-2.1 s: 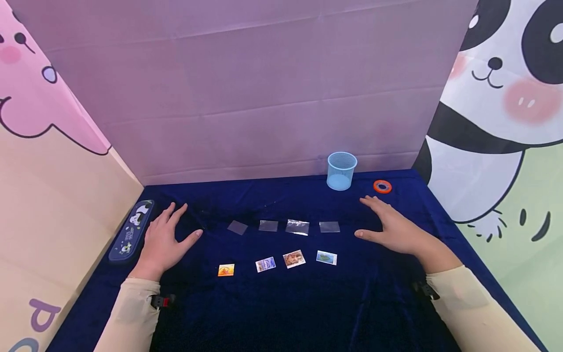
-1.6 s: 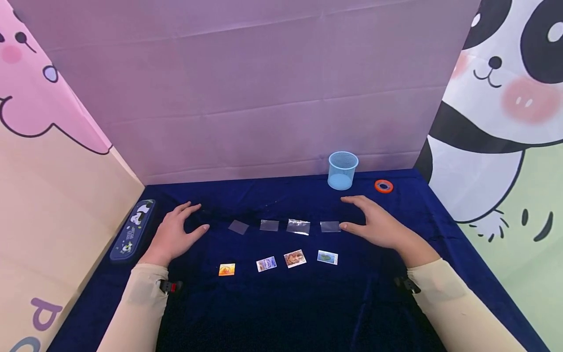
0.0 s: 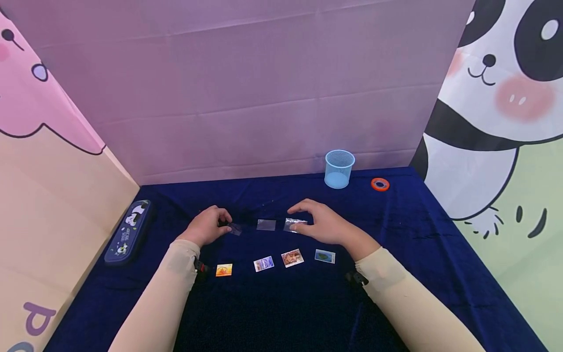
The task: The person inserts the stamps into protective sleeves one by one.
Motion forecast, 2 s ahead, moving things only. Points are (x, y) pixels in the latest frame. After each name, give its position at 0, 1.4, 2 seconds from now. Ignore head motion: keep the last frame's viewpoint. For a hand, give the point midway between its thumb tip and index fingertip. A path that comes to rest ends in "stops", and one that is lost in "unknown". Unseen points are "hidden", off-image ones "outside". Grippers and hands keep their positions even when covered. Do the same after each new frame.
clear plastic sleeve: (235, 229) (225, 223) (205, 205)
left hand: (244, 225) (231, 222) (213, 200)
right hand: (300, 218) (283, 222) (272, 227)

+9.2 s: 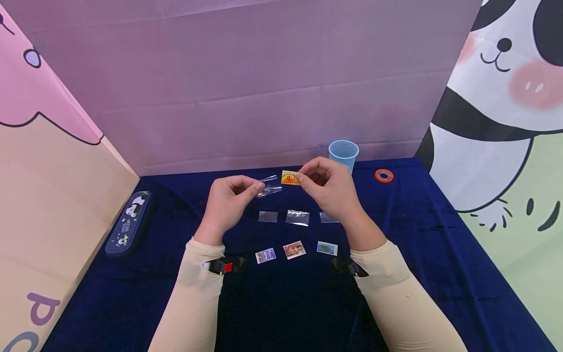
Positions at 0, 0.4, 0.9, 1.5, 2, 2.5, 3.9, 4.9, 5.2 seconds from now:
orange and yellow stamp: (291, 178) (290, 180) (289, 180) (288, 181) (287, 182) (286, 182) (285, 181) stops

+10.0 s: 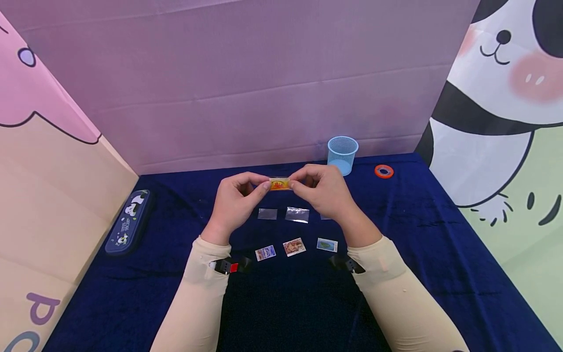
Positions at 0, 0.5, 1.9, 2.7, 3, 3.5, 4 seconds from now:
orange and yellow stamp: (280, 184) (278, 184) (230, 179) (233, 199) (230, 205) (227, 211) (226, 213)
clear plastic sleeve: (279, 184) (278, 184) (230, 179) (233, 199) (231, 205) (227, 211) (227, 213)
left hand: (281, 183) (280, 184) (236, 179) (239, 196) (237, 202) (232, 208) (232, 210)
right hand: (300, 182) (298, 183) (294, 198) (282, 225) (281, 233) (278, 240) (278, 243)

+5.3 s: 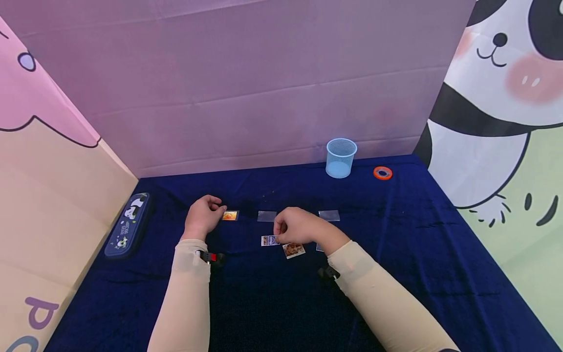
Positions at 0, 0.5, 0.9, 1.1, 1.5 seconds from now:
purple and blue stamp: (270, 241) (285, 212) (300, 190) (303, 185) (307, 179)
left hand: (236, 204) (256, 203) (269, 209) (271, 210) (274, 212)
right hand: (288, 237) (299, 210) (314, 189) (318, 184) (322, 178)

